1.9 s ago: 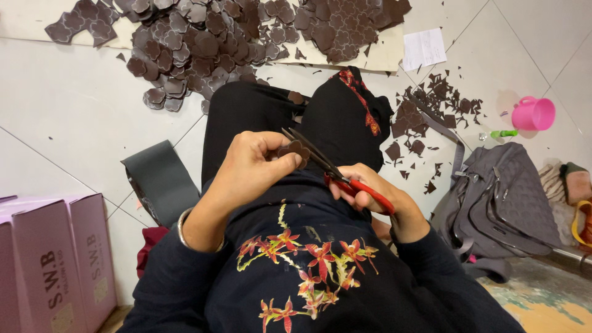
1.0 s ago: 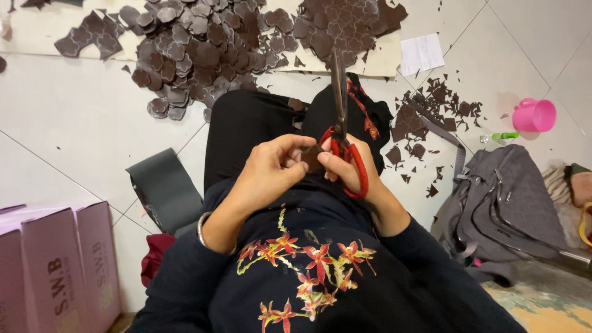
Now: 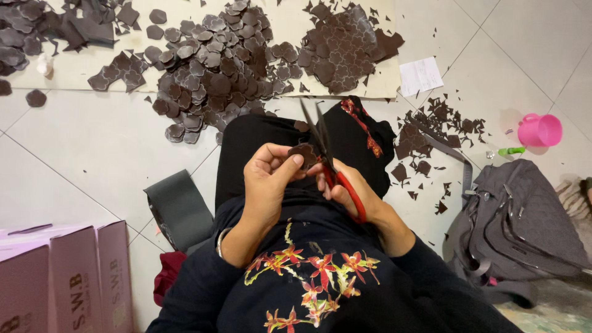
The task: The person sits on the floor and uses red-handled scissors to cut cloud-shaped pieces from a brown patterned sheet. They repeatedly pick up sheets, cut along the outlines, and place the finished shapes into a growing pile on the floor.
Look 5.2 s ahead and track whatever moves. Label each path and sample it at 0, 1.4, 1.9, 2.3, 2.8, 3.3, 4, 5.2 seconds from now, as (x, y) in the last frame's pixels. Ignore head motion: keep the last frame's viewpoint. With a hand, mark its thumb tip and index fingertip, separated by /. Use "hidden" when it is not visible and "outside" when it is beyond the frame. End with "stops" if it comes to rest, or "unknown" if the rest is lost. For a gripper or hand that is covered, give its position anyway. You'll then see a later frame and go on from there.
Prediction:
red-handled scissors: (328, 163) (334, 163) (352, 154) (357, 153) (354, 153) (350, 150) (351, 139) (331, 177)
small brown flower-shaped piece: (302, 155) (272, 145) hidden hidden hidden hidden hidden hidden
small brown flower-shaped piece: (301, 126) (301, 126) (301, 126) (300, 122) (299, 119) (299, 115) (326, 156) (298, 153)
left hand: (297, 157)/(293, 154) (266, 147)/(264, 142) (242, 100)/(227, 86) (302, 137)/(306, 122) (301, 137)/(301, 139) (297, 116)/(301, 116) (316, 167)/(321, 158) (305, 162)/(300, 148)
right hand: (338, 190)/(312, 172) (338, 175)/(329, 181) (365, 156)/(341, 176) (371, 157)/(345, 177) (367, 154)/(344, 176) (352, 155)/(339, 174) (331, 165)/(328, 161) (339, 206)/(320, 188)

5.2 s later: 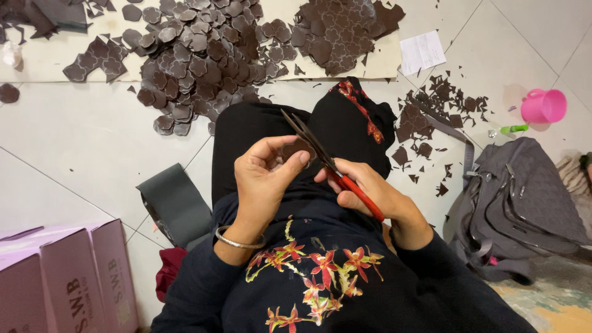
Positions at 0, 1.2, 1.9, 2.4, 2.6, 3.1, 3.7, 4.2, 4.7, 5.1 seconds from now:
red-handled scissors: (333, 169) (344, 130) (313, 166) (313, 168) (312, 168) (314, 167) (313, 166) (324, 151) (360, 112) (371, 58)
small brown flower-shaped piece: (298, 152) (311, 158) (281, 147) (281, 148) (281, 149) (279, 149) (278, 147) (242, 117) hidden hidden
left hand: (304, 154)/(298, 140) (311, 166)/(309, 146) (287, 146)/(278, 132) (289, 149)/(280, 133) (288, 149)/(280, 134) (289, 149)/(280, 133) (287, 147)/(278, 131) (242, 117)/(234, 105) (270, 149)/(241, 107) (278, 184)/(254, 123)
right hand: (342, 203)/(321, 180) (325, 149)/(324, 141) (316, 197)/(299, 172) (321, 200)/(301, 178) (320, 200)/(300, 178) (325, 197)/(308, 187) (330, 189)/(316, 191) (326, 166)/(319, 172) (343, 128)/(349, 130) (346, 64)/(362, 67)

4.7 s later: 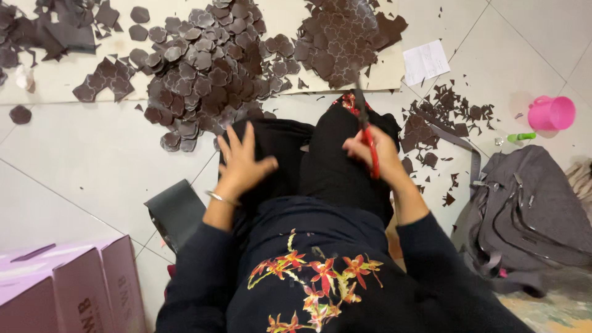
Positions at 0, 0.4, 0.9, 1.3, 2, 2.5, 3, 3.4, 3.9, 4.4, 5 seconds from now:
red-handled scissors: (364, 126) (375, 70) (361, 67) (371, 19) (443, 60) (444, 104) (460, 123) (477, 134) (470, 149) (465, 128) (354, 194)
large brown patterned sheet: (339, 39) (339, 39) (342, 30) (363, 14) (333, 104) (305, 107) (314, 113) (327, 123) (348, 167) (296, 112) (237, 117)
left hand: (275, 162)/(246, 121) (283, 197)/(259, 138) (284, 199)/(260, 140) (283, 198)/(258, 139) (292, 146)/(304, 136) (299, 178)/(292, 151) (300, 187)/(285, 140) (255, 170)/(257, 131) (283, 207)/(297, 169) (278, 173)/(280, 155) (281, 178)/(271, 146)
right hand: (348, 142)/(354, 144) (350, 76)/(365, 79) (343, 66)/(360, 66) (367, 29)/(378, 22) (389, 91)/(411, 80) (394, 128)/(415, 117) (403, 138)/(426, 130) (420, 135)/(445, 136) (418, 140)/(446, 131) (427, 151)/(425, 121) (350, 227)/(349, 203)

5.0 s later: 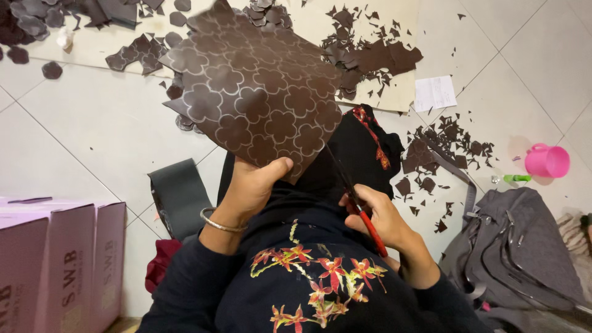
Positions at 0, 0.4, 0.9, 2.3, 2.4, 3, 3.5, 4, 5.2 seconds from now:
red-handled scissors: (352, 194) (344, 206) (342, 204) (344, 206) (345, 206) (346, 207) (346, 206) (344, 204) (357, 216)
large brown patterned sheet: (259, 94) (254, 110) (248, 116) (262, 114) (265, 113) (266, 116) (274, 115) (276, 114) (313, 127)
left hand: (287, 163)/(283, 131) (297, 167)/(292, 142) (302, 169)/(300, 153) (318, 183)/(318, 176) (319, 184)/(319, 176) (320, 185)/(319, 178) (319, 187)/(319, 179) (318, 188)/(318, 174) (312, 202)/(322, 168)
right hand: (344, 224)/(346, 204) (337, 231)/(340, 218) (343, 229)/(337, 221) (348, 229)/(331, 214) (351, 230)/(333, 215) (355, 232)/(333, 215) (360, 233)/(339, 219) (361, 234)/(346, 223) (365, 241)/(350, 210)

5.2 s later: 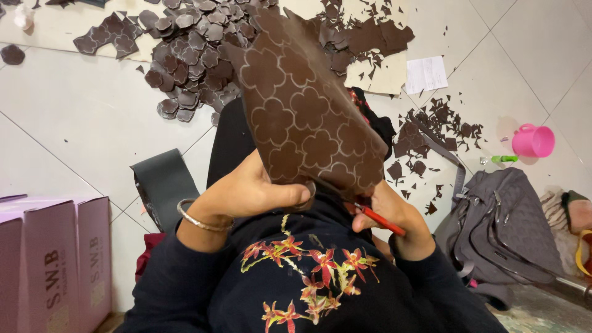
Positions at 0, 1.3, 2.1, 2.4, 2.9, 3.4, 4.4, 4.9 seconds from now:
red-handled scissors: (352, 203) (344, 198) (335, 185) (334, 186) (334, 187) (333, 185) (345, 193) (342, 188)
large brown patterned sheet: (305, 113) (316, 115) (314, 115) (313, 123) (319, 128) (319, 127) (311, 141) (309, 124)
left hand: (306, 192)/(316, 156) (306, 187)/(324, 151) (308, 149)/(305, 133) (312, 155)/(305, 108) (318, 162)/(309, 110) (317, 163)/(310, 110) (290, 136)/(292, 106) (301, 142)/(302, 117)
right hand: (360, 229)/(344, 197) (357, 221)/(343, 213) (347, 202)/(333, 211) (349, 207)/(336, 215) (350, 213)/(328, 214) (346, 213)/(331, 215) (368, 221)/(340, 212) (364, 209)/(336, 217)

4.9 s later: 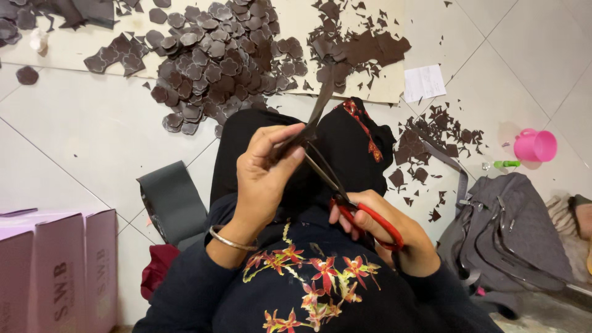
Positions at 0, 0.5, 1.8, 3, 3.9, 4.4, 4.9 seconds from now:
red-handled scissors: (342, 196) (335, 197) (334, 191) (335, 190) (329, 189) (328, 190) (333, 191)
large brown patterned sheet: (308, 134) (305, 141) (312, 148) (316, 152) (314, 147) stops
left hand: (300, 152)/(301, 128) (290, 143)/(293, 131) (297, 162)/(283, 136) (302, 166)/(288, 138) (305, 166)/(291, 137) (306, 166)/(292, 135) (303, 165)/(278, 127)
right hand: (364, 217)/(337, 225) (350, 216)/(326, 217) (354, 214)/(322, 207) (363, 216)/(338, 213) (354, 216)/(335, 214) (348, 218)/(334, 217) (351, 216)/(343, 217)

